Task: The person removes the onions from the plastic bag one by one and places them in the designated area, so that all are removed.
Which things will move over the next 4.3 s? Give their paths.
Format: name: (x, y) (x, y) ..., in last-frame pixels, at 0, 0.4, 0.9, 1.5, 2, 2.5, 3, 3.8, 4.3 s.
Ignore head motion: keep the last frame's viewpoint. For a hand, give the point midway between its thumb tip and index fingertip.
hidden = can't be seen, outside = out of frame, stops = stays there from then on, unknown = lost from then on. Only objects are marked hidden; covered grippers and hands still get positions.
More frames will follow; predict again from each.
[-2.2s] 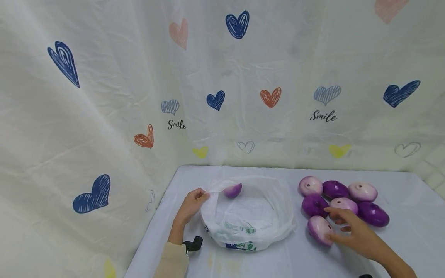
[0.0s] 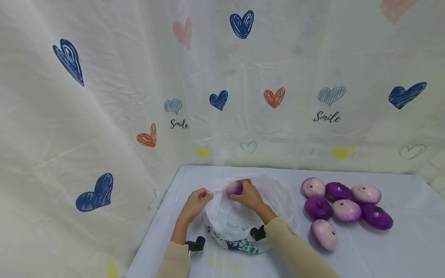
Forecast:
pale purple onion: (234, 188) (234, 188) (232, 189) (235, 194) (244, 197) (259, 198) (289, 198) (322, 209) (338, 214)
right hand: (241, 189) (242, 189) (236, 192) (241, 194) (250, 198) (266, 198) (296, 198) (331, 209) (346, 214)

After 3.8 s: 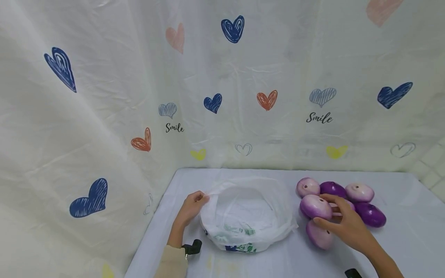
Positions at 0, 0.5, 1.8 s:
pale purple onion: (316, 208) (331, 213) (349, 229)
right hand: (325, 208) (339, 213) (359, 227)

